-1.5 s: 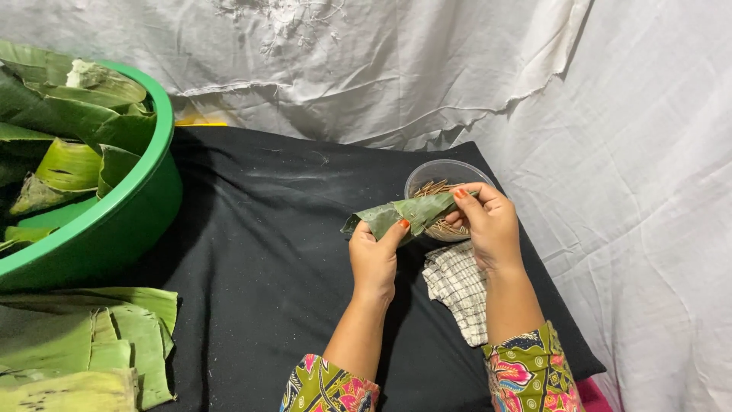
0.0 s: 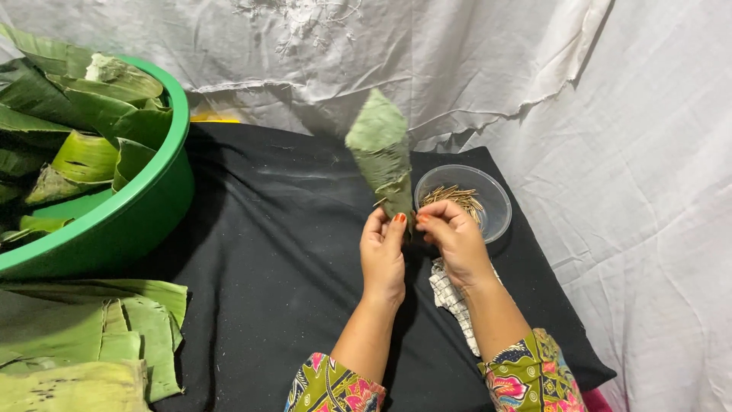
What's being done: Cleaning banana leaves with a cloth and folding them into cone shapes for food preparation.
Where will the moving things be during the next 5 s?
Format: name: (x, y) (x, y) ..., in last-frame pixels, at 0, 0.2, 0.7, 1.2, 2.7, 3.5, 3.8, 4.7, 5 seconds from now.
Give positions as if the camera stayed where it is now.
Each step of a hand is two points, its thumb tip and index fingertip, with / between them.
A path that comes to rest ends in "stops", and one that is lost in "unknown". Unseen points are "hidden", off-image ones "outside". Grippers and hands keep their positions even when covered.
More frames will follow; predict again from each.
folded banana leaf cone: (384, 158) (415, 161) (474, 198) (472, 201) (243, 198) outside (4, 97) (58, 128) (49, 125)
left hand: (400, 218)/(394, 206) (413, 223)/(411, 206) (424, 235)/(431, 218) (419, 230)/(424, 223) (189, 243)/(201, 232) outside outside/(12, 110) (16, 135)/(34, 144) (13, 128)/(32, 146)
right hand: (421, 218)/(421, 212) (453, 197)/(449, 186) (533, 189)/(497, 169) (535, 187)/(503, 171) (269, 163)/(237, 160) outside outside/(7, 49) (35, 124)/(53, 83) (68, 121)/(49, 78)

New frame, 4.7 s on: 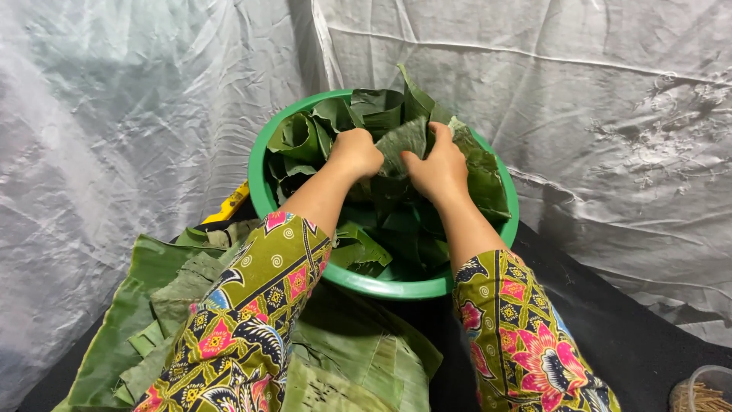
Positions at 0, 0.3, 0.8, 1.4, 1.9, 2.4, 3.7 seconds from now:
folded banana leaf cone: (401, 158) (405, 155) (420, 151) (421, 147) (417, 150) (429, 169) (429, 169)
pale yellow-green banana leaf piece: (337, 391) (337, 391) (337, 391) (337, 391) (337, 391) (337, 391) outside
left hand: (365, 148)/(367, 159) (380, 146)/(377, 163) (399, 155)/(400, 151) (407, 160)/(401, 138) (387, 128)/(395, 111) (270, 254)/(279, 232) outside/(196, 404)
right hand: (407, 153)/(433, 127) (429, 162)/(441, 124) (435, 163)/(438, 156) (428, 159)/(436, 160) (423, 144)/(430, 144) (425, 208)/(423, 203) outside

